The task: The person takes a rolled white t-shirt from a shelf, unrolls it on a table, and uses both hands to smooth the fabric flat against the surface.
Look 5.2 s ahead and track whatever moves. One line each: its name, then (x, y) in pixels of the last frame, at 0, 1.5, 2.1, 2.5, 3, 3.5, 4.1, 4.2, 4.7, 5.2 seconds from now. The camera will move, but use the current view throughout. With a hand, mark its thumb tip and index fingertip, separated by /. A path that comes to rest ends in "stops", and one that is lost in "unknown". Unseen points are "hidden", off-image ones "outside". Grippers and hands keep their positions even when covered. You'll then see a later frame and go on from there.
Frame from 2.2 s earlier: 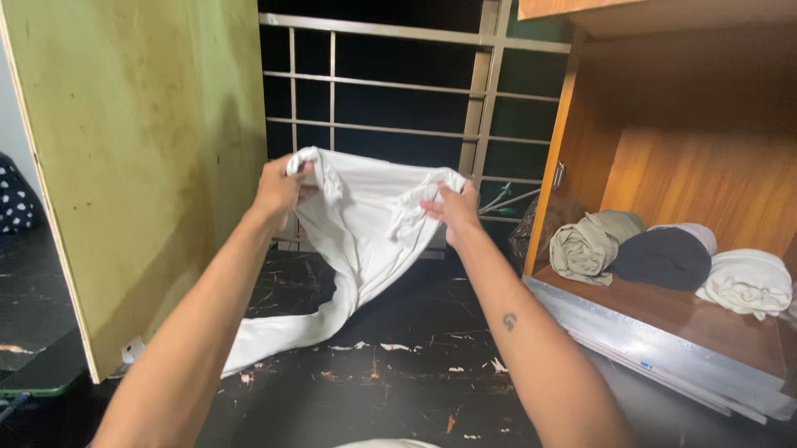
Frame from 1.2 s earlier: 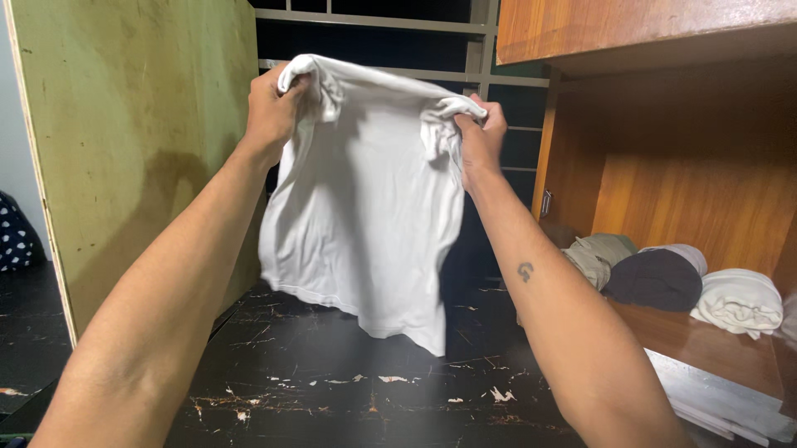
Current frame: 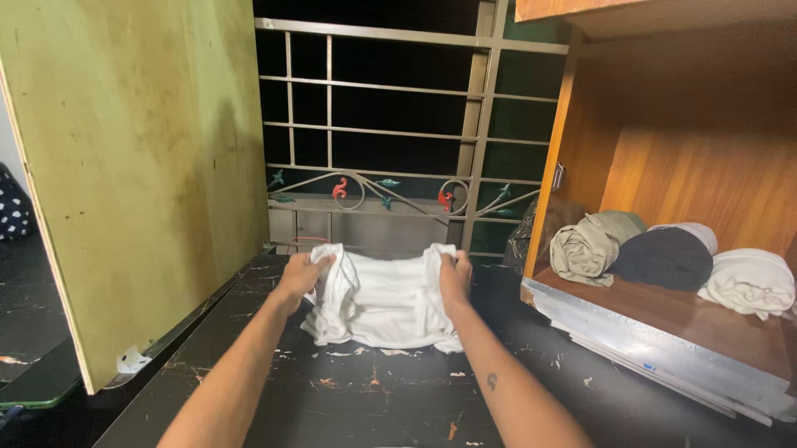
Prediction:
white t-shirt: (381, 301) (370, 304) (369, 304) (367, 302) (367, 301) (368, 305) (378, 278) (379, 264) (376, 205) (379, 200)
left hand: (333, 258)/(331, 269) (336, 290)/(304, 282) (318, 281)/(294, 274) (299, 277)/(280, 270) (274, 283)/(260, 283) (270, 284)/(272, 286) (266, 226)/(260, 221) (264, 199)/(260, 197) (246, 117)/(242, 107) (239, 103)/(235, 108)
right hand: (446, 255)/(446, 258) (406, 292)/(429, 268) (411, 287)/(436, 263) (421, 283)/(445, 263) (460, 277)/(464, 282) (468, 283)/(454, 282) (492, 233)/(492, 232) (496, 211)/(494, 210) (505, 146)/(508, 138) (520, 125)/(519, 129)

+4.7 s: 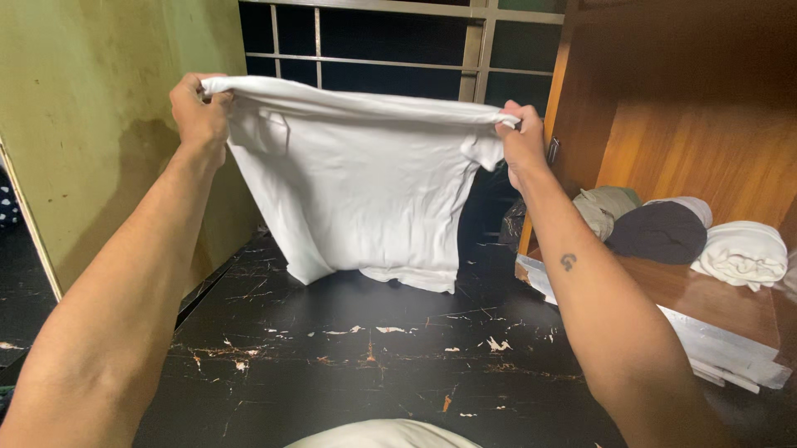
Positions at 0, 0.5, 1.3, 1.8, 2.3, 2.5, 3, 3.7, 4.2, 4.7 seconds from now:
white t-shirt: (366, 187) (369, 181) (363, 278) (361, 284) (363, 283) (368, 274) (363, 249) (357, 226) (357, 205) (358, 209)
left hand: (227, 95)/(222, 84) (218, 80)/(214, 85) (258, 248)/(242, 250) (273, 291)/(272, 278) (261, 245)/(262, 246) (250, 216)/(257, 220) (232, 162)/(229, 162) (224, 164)/(207, 130) (173, 128)/(200, 114) (211, 154)/(200, 131)
right hand: (499, 123)/(502, 114) (514, 100)/(513, 104) (467, 240)/(474, 240) (439, 291)/(445, 273) (456, 247)/(452, 251) (465, 228)/(458, 224) (488, 179)/(496, 191) (492, 195)/(501, 167) (512, 141)/(501, 133) (496, 184)/(504, 159)

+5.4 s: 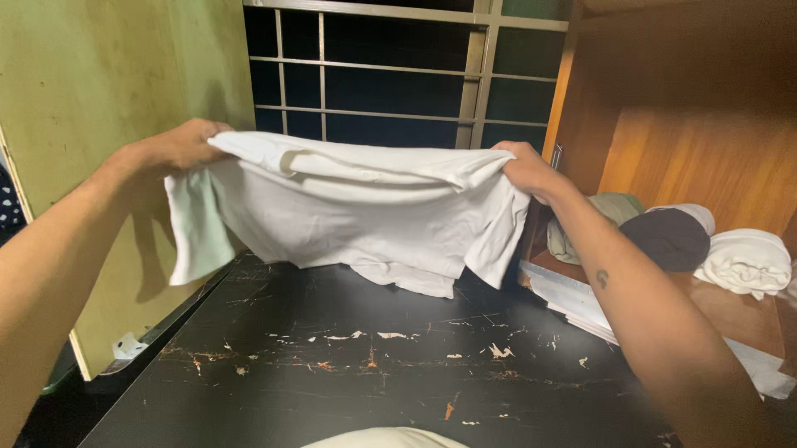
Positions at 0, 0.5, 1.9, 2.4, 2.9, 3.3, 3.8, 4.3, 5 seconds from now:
white t-shirt: (364, 214) (364, 231) (364, 208) (363, 199) (355, 171) (364, 222) (354, 293) (353, 307) (359, 284)
left hand: (230, 159)/(242, 147) (224, 185)/(229, 180) (232, 137)/(247, 152) (218, 101)/(233, 122) (239, 106)/(250, 101) (253, 195)/(256, 205) (223, 318)/(234, 314) (238, 341)/(263, 321) (270, 291)/(275, 286)
right hand: (498, 164)/(484, 161) (494, 209)/(482, 201) (472, 154)/(458, 158) (475, 113)/(465, 129) (465, 123)/(453, 110) (459, 205)/(447, 197) (471, 315)/(463, 310) (447, 334)/(425, 321) (432, 302)/(434, 285)

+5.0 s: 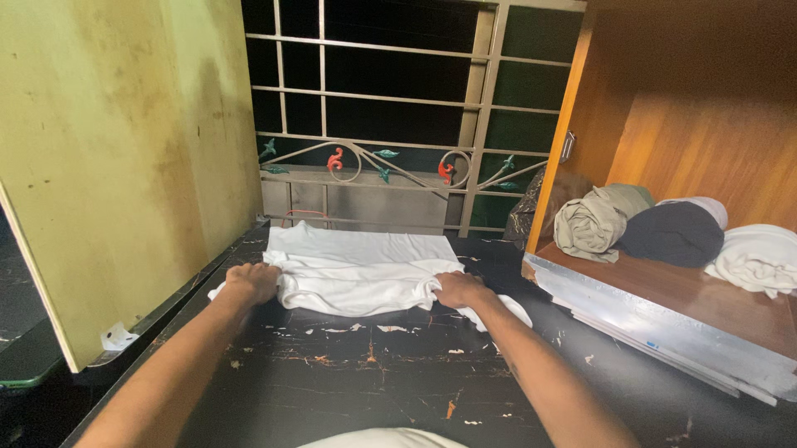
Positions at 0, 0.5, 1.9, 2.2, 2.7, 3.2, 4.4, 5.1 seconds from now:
white t-shirt: (361, 274) (359, 298) (362, 305) (359, 317) (360, 307) (358, 309) (360, 295) (361, 296)
left hand: (270, 280)/(276, 274) (213, 345)/(230, 327) (325, 320)/(309, 292) (328, 316)/(309, 291) (331, 296)/(313, 273) (333, 293)/(312, 271) (311, 292)/(284, 271) (180, 354)/(186, 316)
right hand: (436, 294)/(438, 277) (426, 347)/(453, 335) (400, 318)/(415, 289) (396, 314)/(416, 291) (385, 297)/(403, 275) (385, 293)/(402, 273) (395, 297)/(418, 282) (521, 348)/(508, 322)

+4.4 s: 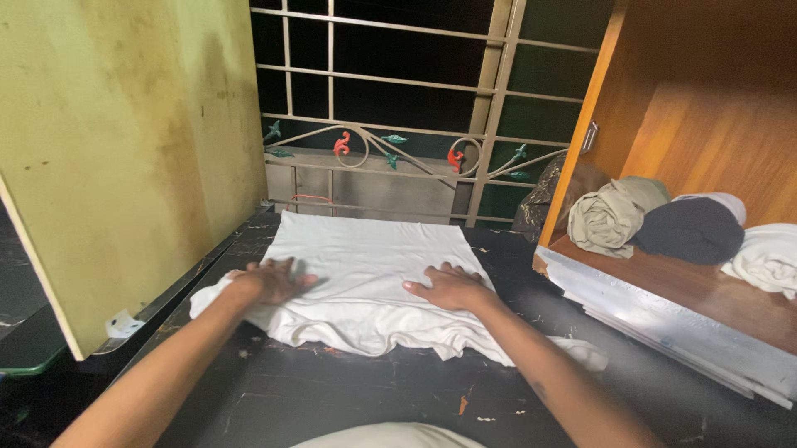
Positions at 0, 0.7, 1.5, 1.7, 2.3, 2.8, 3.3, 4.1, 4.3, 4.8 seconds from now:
white t-shirt: (369, 284) (370, 286) (372, 297) (373, 297) (370, 279) (372, 287) (372, 288) (375, 323) (373, 322) (370, 312)
left hand: (319, 279)/(292, 258) (188, 339)/(194, 300) (309, 315)/(299, 288) (323, 305)/(310, 279) (329, 280)/(316, 257) (266, 329)/(263, 282) (282, 350)/(289, 337) (222, 404)/(229, 414) (294, 320)/(304, 296) (333, 309)/(322, 279)
right hand: (406, 287)/(428, 273) (534, 343)/(521, 315) (457, 318)/(458, 295) (433, 317)/(440, 291) (423, 284)/(434, 265) (471, 329)/(476, 288) (478, 344)/(475, 338) (528, 383)/(522, 387) (475, 330)/(472, 317) (416, 318)/(425, 286)

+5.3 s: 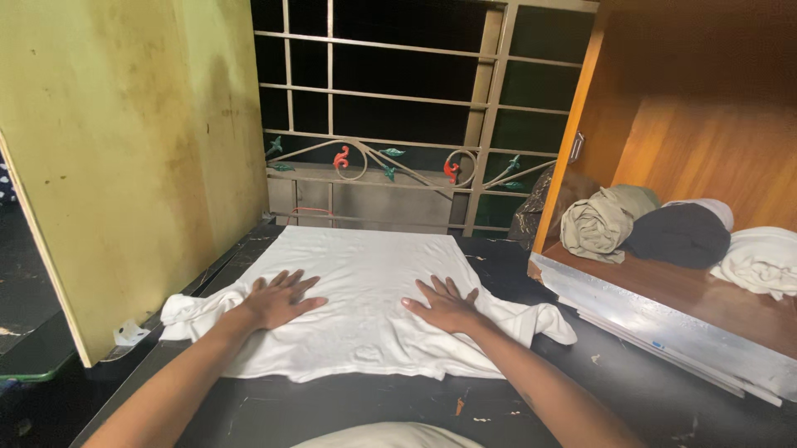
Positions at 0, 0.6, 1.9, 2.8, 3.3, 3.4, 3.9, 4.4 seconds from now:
left hand: (321, 305)/(314, 279) (243, 301)/(230, 281) (178, 271)/(183, 251) (410, 373)/(426, 326) (545, 387)/(544, 347) (543, 397)/(550, 357) (566, 348)/(555, 318) (582, 379)/(568, 322)
right hand: (405, 305)/(419, 282) (465, 301)/(486, 281) (584, 307)/(577, 300) (553, 300)/(548, 278) (562, 278)/(555, 268) (557, 278)/(557, 266) (558, 322)/(565, 321) (586, 309)/(591, 291)

